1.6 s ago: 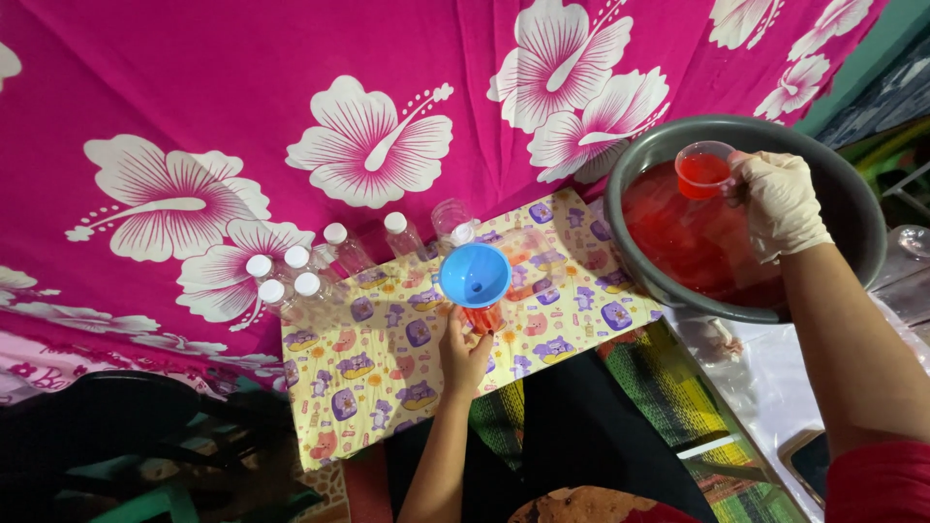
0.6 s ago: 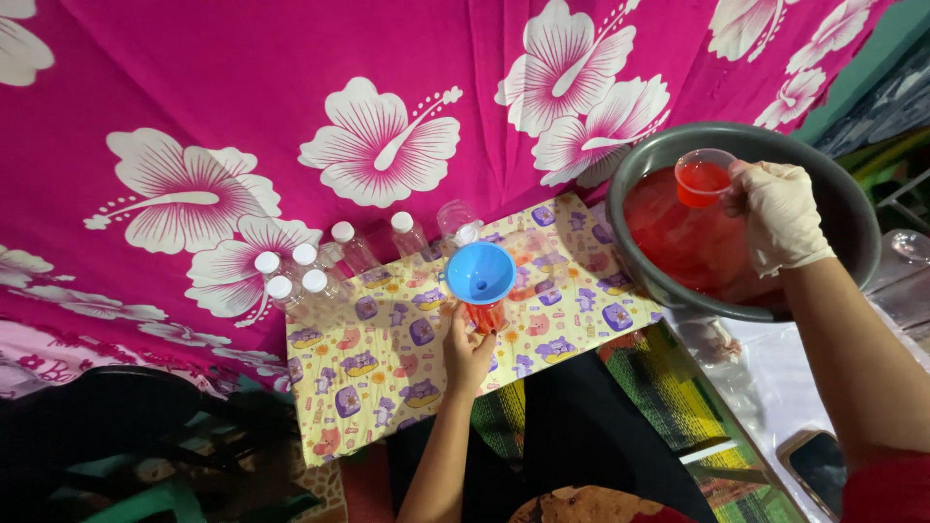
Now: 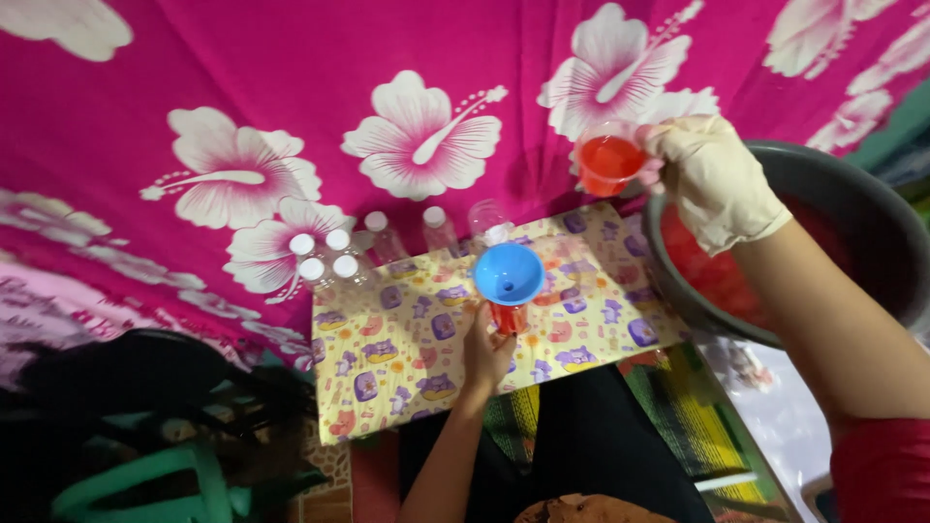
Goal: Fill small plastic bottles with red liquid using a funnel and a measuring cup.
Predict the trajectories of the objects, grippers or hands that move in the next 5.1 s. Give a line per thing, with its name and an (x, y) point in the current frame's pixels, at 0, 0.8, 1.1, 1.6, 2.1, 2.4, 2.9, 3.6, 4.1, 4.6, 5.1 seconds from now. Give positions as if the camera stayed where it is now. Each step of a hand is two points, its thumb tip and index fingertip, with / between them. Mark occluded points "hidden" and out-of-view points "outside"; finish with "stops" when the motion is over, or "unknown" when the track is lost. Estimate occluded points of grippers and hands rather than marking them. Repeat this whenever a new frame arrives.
clear plastic measuring cup: (610, 157) (488, 180) (488, 190) (494, 185) (493, 186) (491, 205) (491, 201) (491, 204) stops
left hand: (515, 331)/(498, 300) (516, 335)/(491, 305) (518, 334)/(489, 307) (508, 341)/(491, 310) (508, 344)/(492, 310) (506, 345)/(490, 314) (498, 345)/(485, 314) stops
right hand: (646, 150)/(652, 152) (517, 171)/(522, 175) (515, 178)/(516, 184) (521, 176)/(523, 180) (520, 180)/(520, 181) (524, 199)/(521, 204) (522, 199)/(515, 189) (522, 199)/(520, 194) (511, 196)/(514, 201) (515, 201)/(513, 201) (514, 203)/(508, 196)

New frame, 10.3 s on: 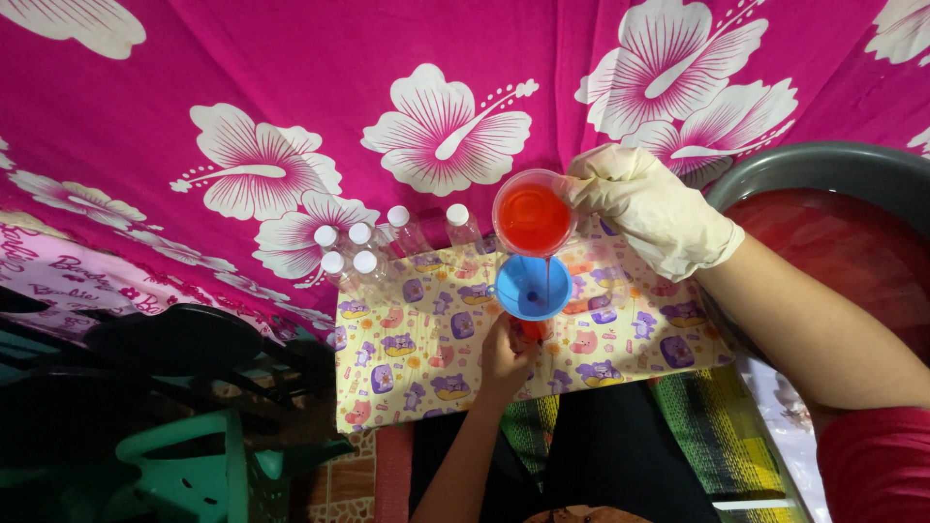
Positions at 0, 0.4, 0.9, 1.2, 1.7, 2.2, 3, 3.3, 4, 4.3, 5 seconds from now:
blue plastic funnel: (533, 286) (533, 286) (533, 286) (533, 286) (533, 286) (533, 286) (533, 286) (533, 286) (533, 286) (528, 273) (525, 266)
left hand: (534, 342)/(521, 307) (535, 342)/(522, 308) (534, 342)/(522, 309) (533, 345)/(522, 311) (534, 342)/(521, 309) (535, 342)/(522, 309) (537, 340)/(522, 308) (535, 338)/(523, 307) (540, 322)/(498, 261) (546, 307)/(505, 243) (536, 299)/(511, 238)

